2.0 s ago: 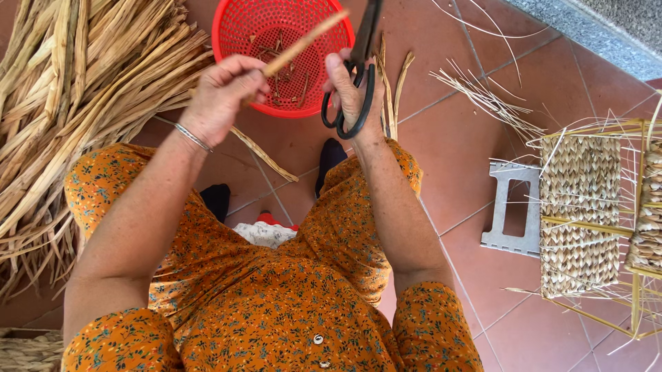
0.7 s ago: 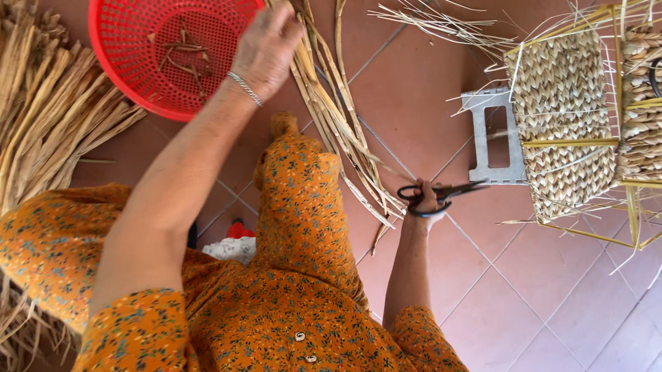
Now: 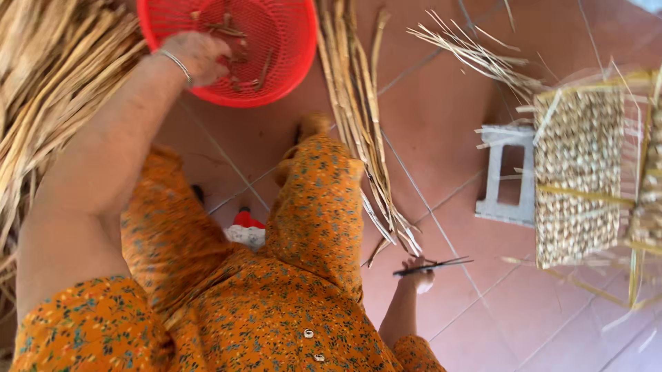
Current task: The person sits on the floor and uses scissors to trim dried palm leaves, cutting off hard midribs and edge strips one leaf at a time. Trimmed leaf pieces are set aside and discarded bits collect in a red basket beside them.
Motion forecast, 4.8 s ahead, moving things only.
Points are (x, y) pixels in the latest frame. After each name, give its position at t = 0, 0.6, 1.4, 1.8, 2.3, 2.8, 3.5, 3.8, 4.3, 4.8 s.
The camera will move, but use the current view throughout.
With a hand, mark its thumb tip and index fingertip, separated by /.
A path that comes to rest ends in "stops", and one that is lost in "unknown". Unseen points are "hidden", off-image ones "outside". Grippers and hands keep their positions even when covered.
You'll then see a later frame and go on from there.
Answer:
large black scissors: (430, 267) (417, 188) (403, 18) (339, 27) (296, 38) (276, 35) (210, 79) (222, 82) (248, 60) (319, 31)
dried palm leaf strip: hidden outside (8, 125) (155, 158) (167, 159) (185, 172) (156, 160) (164, 164) (180, 144) (150, 140)
left hand: (227, 73)/(230, 52) outside (92, 43)/(77, 24) (232, 133)/(233, 114) (232, 85)/(237, 78) (218, 74)/(226, 69) (149, 22)/(151, 14) (162, 25)/(169, 27) (193, 43)/(202, 27) (244, 112)/(253, 114)
right hand: (426, 251)/(426, 255) (400, 185)/(411, 183) (343, 60)/(376, 11) (282, 48)/(319, 3) (252, 63)/(282, 13) (233, 74)/(256, 21) (196, 110)/(224, 63) (205, 108)/(232, 74) (228, 67)/(243, 83) (286, 36)/(312, 3)

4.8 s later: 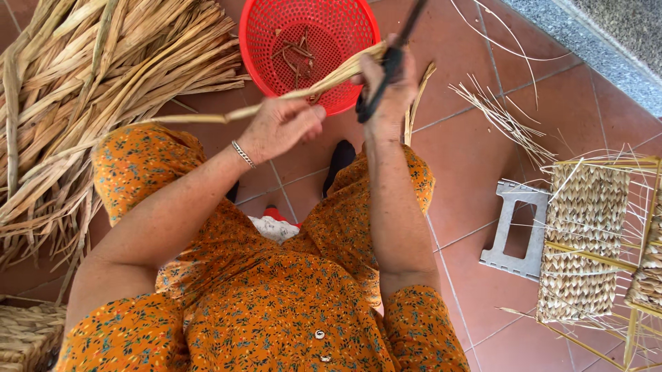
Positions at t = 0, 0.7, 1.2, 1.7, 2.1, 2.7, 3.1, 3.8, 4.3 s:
large black scissors: (391, 60) (503, 83) (340, 96) (331, 92) (343, 88) (329, 100) (356, 84) (520, 107) (493, 204)
dried palm leaf strip: (233, 116) (232, 52) (214, 167) (232, 106) (238, 134) (243, 122) (254, 121) (301, 120) (362, 75)
left hand: (315, 110)/(317, 114) outside (192, 41)/(208, 38) (276, 139)/(289, 142) (272, 88)/(283, 90) (289, 72)/(296, 74) (311, 82)/(317, 71) (271, 132)/(268, 122) (336, 46)/(350, 33)
right hand: (366, 58)/(390, 39) (465, 80)/(495, 71) (331, 119)/(341, 103) (327, 102)/(327, 93) (348, 96)/(341, 86) (332, 105)/(333, 128) (323, 106)/(344, 81) (493, 97)/(523, 86) (471, 192)/(485, 195)

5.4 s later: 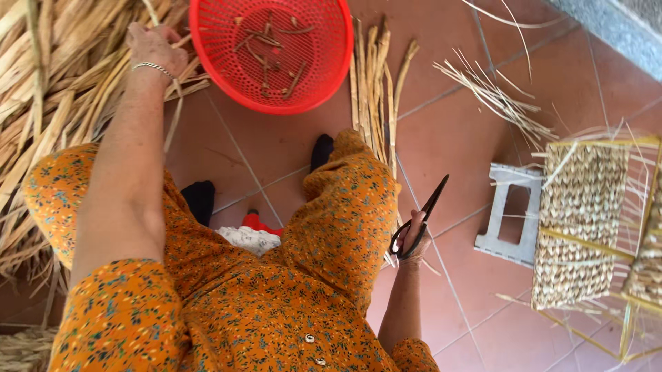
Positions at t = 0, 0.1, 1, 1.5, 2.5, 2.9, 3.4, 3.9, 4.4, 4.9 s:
large black scissors: (424, 217) (422, 202) (300, 42) (293, 105) (281, 123) (280, 125) (281, 125) (283, 122) (320, 108) (397, 102)
dried palm leaf strip: (174, 77) (174, 75) (274, 91) (277, 155) (193, 218) (199, 219) (203, 217) (206, 211) (213, 218) (210, 117)
left hand: (184, 48)/(177, 30) (190, 50)/(169, 10) (277, 133)/(289, 105) (187, 52)/(232, 60) (237, 81)/(244, 75) (250, 85)/(254, 85) (257, 86)/(260, 88) (254, 76)/(264, 86) (273, 119)/(278, 89) (236, 104)/(255, 107)
right hand: (422, 213)/(410, 214) (421, 199)/(408, 201) (269, 43)/(279, 23) (276, 149)/(275, 111) (280, 141)/(289, 116) (277, 140)/(290, 116) (281, 140)/(288, 121) (282, 131)/(281, 143) (286, 118)/(309, 90) (351, 111)/(374, 82)

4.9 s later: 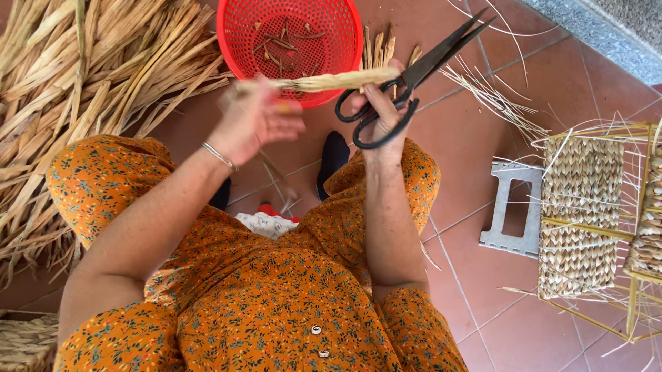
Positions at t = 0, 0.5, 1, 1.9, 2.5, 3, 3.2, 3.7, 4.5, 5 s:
large black scissors: (412, 79) (327, 146) (316, 167) (309, 94) (356, 86) (502, 100) (514, 133) (460, 240) (425, 259) (434, 247)
dried palm leaf strip: (243, 93) (165, 70) (155, 87) (228, 127) (261, 135) (234, 99) (245, 62) (384, 150) hidden hidden
left hand: (266, 81)/(281, 87) outside outside (265, 61)/(261, 55) (295, 134)/(301, 101) (211, 111)/(206, 99) (180, 60)/(180, 55) (379, 71)/(391, 47) (174, 56)/(162, 38) (92, 32)/(58, 17)
right hand: (369, 87)/(390, 62) (330, 162)/(322, 150) (319, 177)/(318, 157) (312, 97)/(304, 109) (323, 98)/(341, 80) (470, 95)/(488, 84) (479, 125)/(499, 119) (444, 224)/(456, 228) (417, 253)/(426, 263) (424, 232)/(435, 249)

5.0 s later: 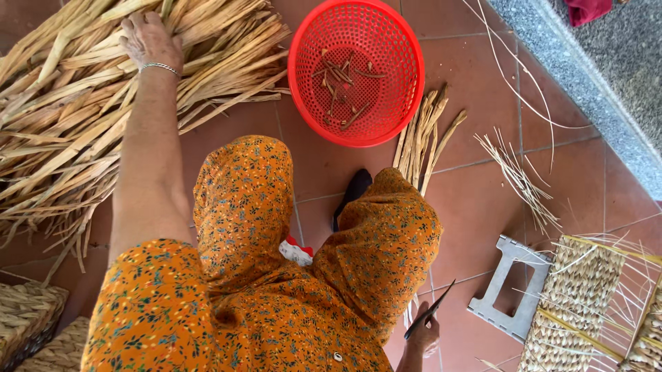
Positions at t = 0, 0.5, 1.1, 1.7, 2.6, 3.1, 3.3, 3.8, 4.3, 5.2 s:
large black scissors: (429, 312) (495, 249) (487, 131) (459, 145) (362, 151) (357, 153) (373, 145) (438, 142) (456, 153) (396, 163)
dried palm leaf strip: (145, 57) (196, 102) (273, 170) (286, 193) (288, 211) (303, 223) (304, 216) (310, 172) (267, 102) (259, 137)
right hand: (425, 297)/(428, 313) (496, 262)/(479, 244) (457, 131)/(482, 112) (426, 148)/(456, 125) (344, 167)/(373, 140) (347, 161)/(360, 148) (360, 149)/(361, 144) (405, 139)/(428, 127) (427, 153)/(448, 140) (415, 171)/(384, 148)

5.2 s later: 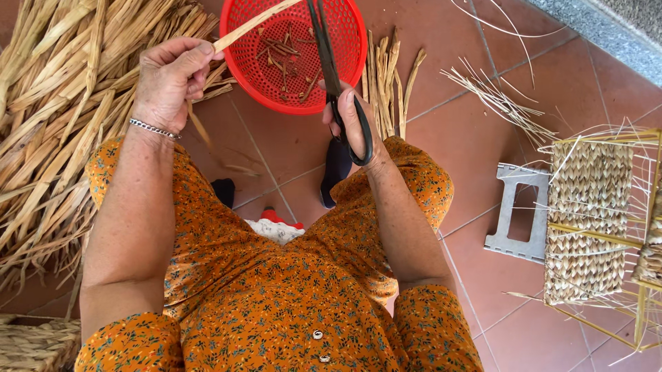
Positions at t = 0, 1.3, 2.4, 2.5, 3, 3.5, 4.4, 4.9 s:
large black scissors: (335, 91) (456, 78) (431, 249) (434, 250) (448, 230) (464, 140) (378, 59) (332, 71)
dried palm leaf strip: (186, 103) (300, 127) hidden hidden hidden hidden hidden hidden
dried palm leaf strip: hidden hidden hidden hidden (95, 81) (95, 54) (220, 167) (255, 173)
left hand: (206, 47)/(212, 52) (262, 150)/(262, 141) (259, 79)/(260, 63) (219, 78)/(215, 65) (138, 90)/(114, 55) (118, 22)/(115, 20) (303, 130)/(311, 121) (286, 74)/(291, 69)
right hand: (351, 89)/(322, 83) (423, 70)/(440, 54) (426, 233)/(430, 238) (427, 234)/(430, 239) (461, 222)/(443, 226) (464, 151)/(449, 139) (344, 76)/(367, 43) (309, 78)/(319, 59)

